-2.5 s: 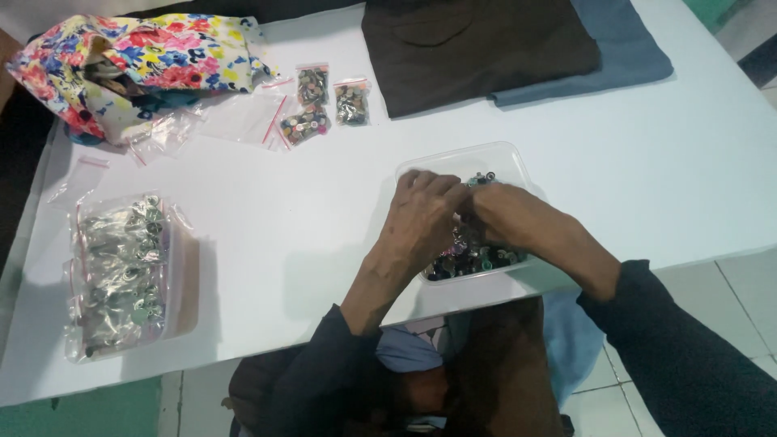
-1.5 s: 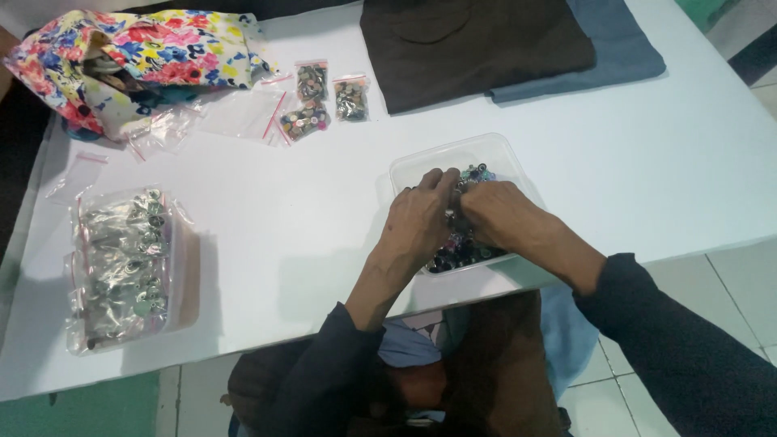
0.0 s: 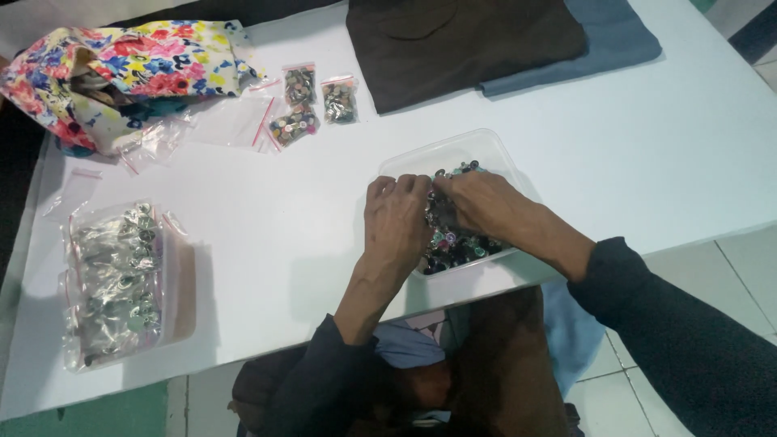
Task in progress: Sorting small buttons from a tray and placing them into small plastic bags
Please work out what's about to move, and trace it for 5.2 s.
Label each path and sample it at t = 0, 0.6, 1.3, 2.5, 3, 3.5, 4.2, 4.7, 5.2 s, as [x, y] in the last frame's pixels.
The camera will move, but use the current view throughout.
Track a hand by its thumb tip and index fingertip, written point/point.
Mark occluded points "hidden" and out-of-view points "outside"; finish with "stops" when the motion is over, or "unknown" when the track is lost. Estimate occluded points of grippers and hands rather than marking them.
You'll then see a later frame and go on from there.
left hand: [414, 211]/[429, 188] [420, 208]/[434, 190] [443, 205]/[442, 184] [427, 195]/[437, 187] [427, 196]/[434, 182] [433, 183]/[441, 175] [312, 240]/[314, 231] [315, 244]/[311, 229] [312, 247]/[305, 222]
right hand: [457, 201]/[439, 184] [455, 196]/[448, 187] [449, 191]/[437, 190] [449, 187]/[442, 188] [452, 170]/[438, 172] [448, 181]/[435, 158] [327, 240]/[330, 232] [321, 239]/[324, 229] [323, 241]/[322, 210]

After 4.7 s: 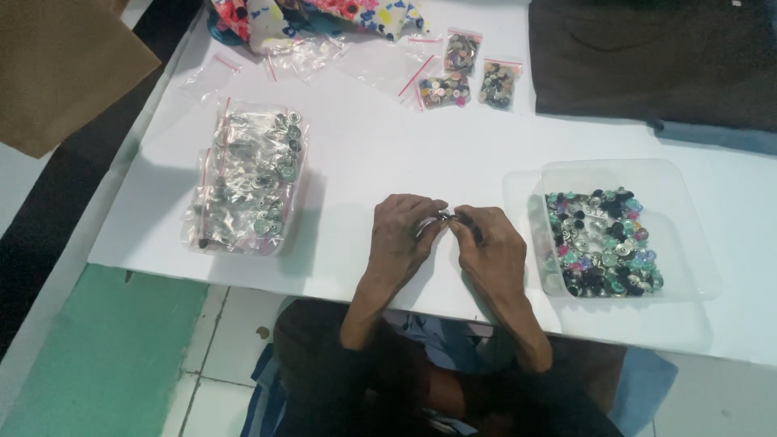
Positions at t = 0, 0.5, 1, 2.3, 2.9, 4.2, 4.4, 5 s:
left hand: [443, 222]/[447, 206] [448, 225]/[453, 197] [588, 230]/[602, 226] [626, 212]/[627, 207] [635, 195]/[650, 176] [444, 245]/[434, 219] [444, 231]/[436, 217] [444, 227]/[440, 210]
right hand: [454, 220]/[459, 211] [462, 224]/[479, 192] [621, 243]/[614, 232] [634, 216]/[630, 202] [647, 209]/[647, 195] [457, 237]/[464, 211] [459, 234]/[463, 211] [465, 230]/[469, 209]

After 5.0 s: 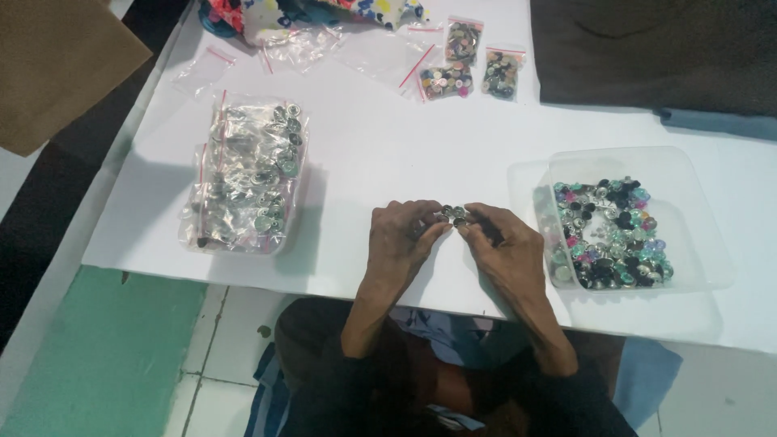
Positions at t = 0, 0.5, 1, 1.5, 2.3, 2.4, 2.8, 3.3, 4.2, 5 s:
left hand: [445, 224]/[441, 207] [455, 238]/[439, 204] [578, 234]/[612, 198] [579, 208]/[602, 186] [601, 185]/[645, 164] [598, 185]/[639, 164] [591, 182]/[634, 163] [599, 180]/[639, 155] [609, 191]/[624, 182] [616, 179]/[636, 178]
right hand: [466, 227]/[470, 206] [468, 232]/[492, 204] [618, 230]/[610, 218] [648, 238]/[638, 227] [634, 196]/[616, 185] [621, 205]/[607, 192] [633, 196]/[613, 184] [608, 211]/[597, 201] [643, 183]/[623, 169] [627, 189]/[616, 174]

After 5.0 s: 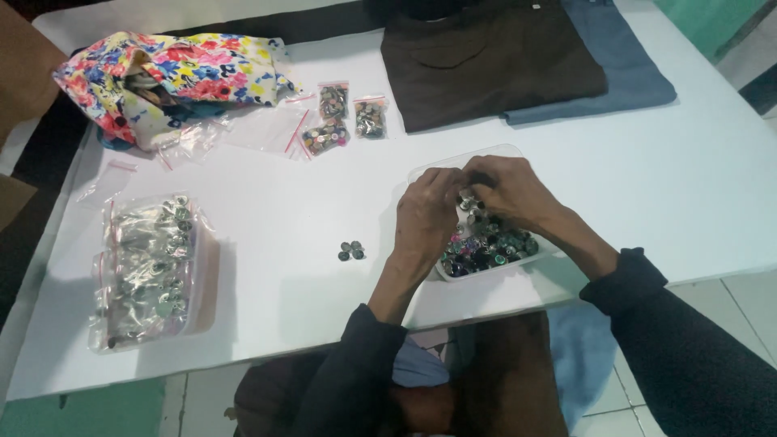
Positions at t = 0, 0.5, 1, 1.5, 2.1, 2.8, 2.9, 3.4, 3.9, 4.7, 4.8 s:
left hand: [454, 186]/[465, 181] [418, 232]/[423, 223] [339, 282]/[340, 273] [339, 274]/[333, 269] [335, 278]/[331, 269] [425, 207]/[445, 188] [427, 206]/[447, 192] [454, 217]/[460, 211] [450, 221]/[452, 222] [454, 195]/[453, 192] [452, 198]/[447, 196]
right hand: [471, 189]/[460, 179] [440, 222]/[430, 212] [359, 276]/[354, 267] [353, 266]/[354, 251] [365, 302]/[362, 281] [457, 225]/[456, 221] [462, 229]/[458, 228] [468, 201]/[469, 192] [471, 192]/[466, 186] [473, 186]/[469, 169] [466, 196]/[464, 175]

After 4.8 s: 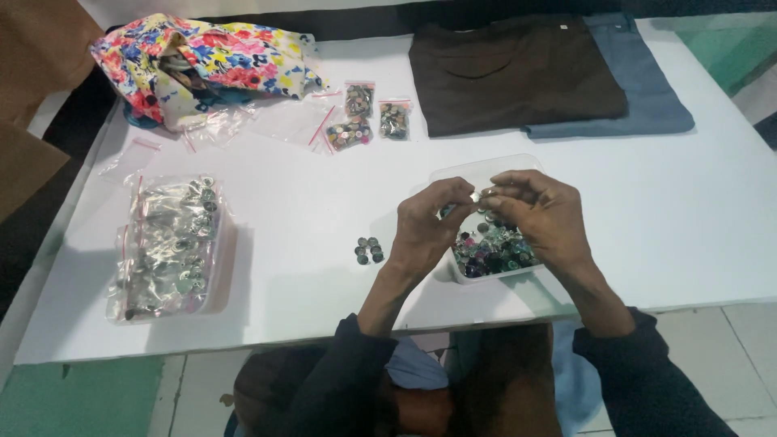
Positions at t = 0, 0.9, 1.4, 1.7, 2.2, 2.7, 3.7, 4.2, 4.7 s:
small dark round button: [474, 199] [401, 248] [368, 270] [371, 268] [362, 268] stops
small dark round button: [488, 193] [388, 264] [378, 267] [378, 265] [370, 266] stops
small clear zip bag: hidden hidden hidden hidden hidden hidden [224, 160] [244, 169] [280, 185]
left hand: [478, 203]/[474, 200] [382, 270]/[371, 264] [371, 281]/[355, 261] [371, 275]/[359, 263] [346, 273]/[334, 260] [285, 241]/[269, 210] [261, 208]/[252, 194] [256, 211]/[222, 168] [287, 209]/[254, 176]
right hand: [491, 202]/[490, 181] [387, 269]/[381, 260] [372, 269]/[374, 254] [374, 268]/[376, 254] [378, 268]/[380, 246] [259, 185]/[257, 166] [242, 159]/[243, 157] [276, 171]/[258, 162] [292, 174]/[278, 170]

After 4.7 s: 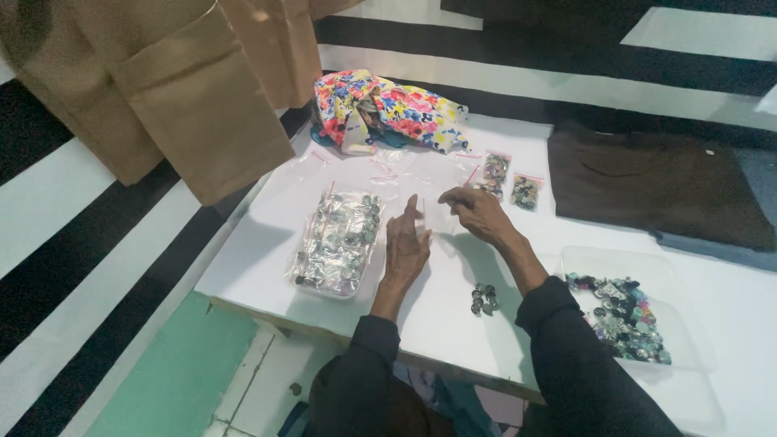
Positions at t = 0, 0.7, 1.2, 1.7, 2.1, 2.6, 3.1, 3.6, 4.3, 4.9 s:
small clear zip bag: [435, 211] [446, 212] [458, 229] [475, 240] [474, 242] [478, 244] [493, 260] [496, 272] [509, 278] [469, 257]
left hand: [429, 233]/[414, 198] [433, 219]/[431, 214] [459, 232]/[457, 233] [472, 246]/[469, 244] [461, 250]/[465, 245] [467, 255]/[472, 247] [478, 268]/[483, 258] [481, 269]/[486, 262] [496, 287]/[507, 279] [463, 261]/[464, 263]
right hand: [453, 205]/[439, 199] [460, 198]/[459, 192] [457, 226]/[463, 221] [479, 245]/[484, 224] [479, 250]/[489, 228] [488, 269]/[474, 252] [496, 280]/[489, 269] [510, 276]/[511, 275] [518, 292]/[514, 284] [494, 270]/[491, 242]

